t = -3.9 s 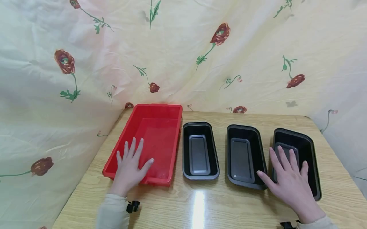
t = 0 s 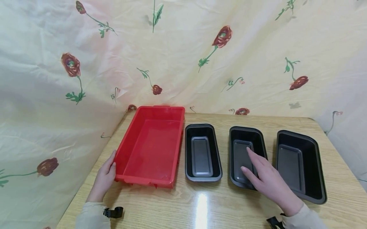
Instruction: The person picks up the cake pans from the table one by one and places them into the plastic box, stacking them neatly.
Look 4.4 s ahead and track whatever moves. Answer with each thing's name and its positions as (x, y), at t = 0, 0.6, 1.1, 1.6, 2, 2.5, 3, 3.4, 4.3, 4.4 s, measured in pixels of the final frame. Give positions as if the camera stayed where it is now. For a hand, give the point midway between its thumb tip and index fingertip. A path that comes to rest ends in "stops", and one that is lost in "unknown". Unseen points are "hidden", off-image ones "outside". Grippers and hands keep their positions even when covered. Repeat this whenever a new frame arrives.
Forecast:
right hand: (250, 158) (244, 157) (238, 158) (234, 158) (232, 160) (228, 162) (227, 163) stops

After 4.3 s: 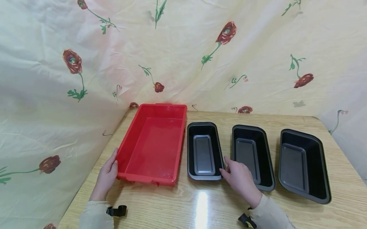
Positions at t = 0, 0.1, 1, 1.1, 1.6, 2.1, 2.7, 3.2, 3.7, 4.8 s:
small black loaf pan: (204, 151) (204, 151) (205, 153) (205, 152) (205, 151) (206, 150) (207, 146) (205, 144) (202, 141) (194, 137)
right hand: (229, 164) (229, 164) (229, 163) (229, 162) (229, 161) (230, 160) (231, 156) (230, 154) (228, 152) (221, 147)

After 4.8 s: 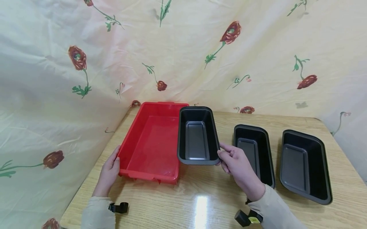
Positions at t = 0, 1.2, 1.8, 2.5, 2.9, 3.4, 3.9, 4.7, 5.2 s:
small black loaf pan: (197, 135) (183, 133) (175, 132) (169, 133) (166, 133) (163, 137) (162, 140) stops
right hand: (223, 146) (208, 143) (198, 141) (190, 141) (186, 141) (182, 143) (180, 145) (178, 145) (176, 147)

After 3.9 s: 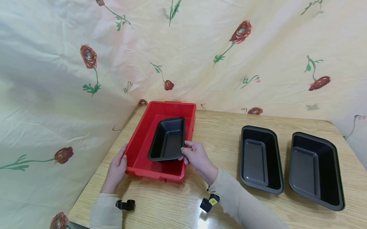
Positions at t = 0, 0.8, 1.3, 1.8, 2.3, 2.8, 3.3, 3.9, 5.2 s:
right hand: (187, 145) (184, 145) (183, 147) (182, 149) (184, 149) (186, 150) (192, 153) (202, 154) (232, 159)

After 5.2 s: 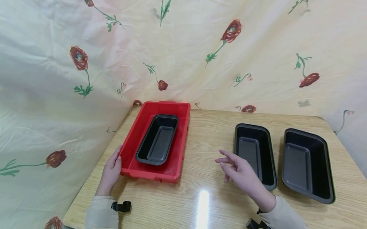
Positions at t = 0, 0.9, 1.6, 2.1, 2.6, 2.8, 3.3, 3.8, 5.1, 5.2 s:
right hand: (225, 157) (245, 163) (267, 167) (280, 172) (283, 175) (283, 175) (282, 174) stops

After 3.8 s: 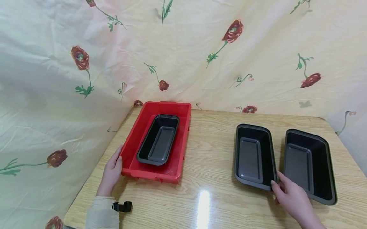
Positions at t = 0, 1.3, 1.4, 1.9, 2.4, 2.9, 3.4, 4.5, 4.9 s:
medium black loaf pan: (255, 157) (254, 156) (254, 156) (252, 156) (250, 155) (249, 152) (246, 150) (236, 144) (233, 141)
right hand: (281, 175) (282, 174) (282, 174) (279, 174) (278, 173) (277, 171) (275, 168) (265, 159) (261, 157)

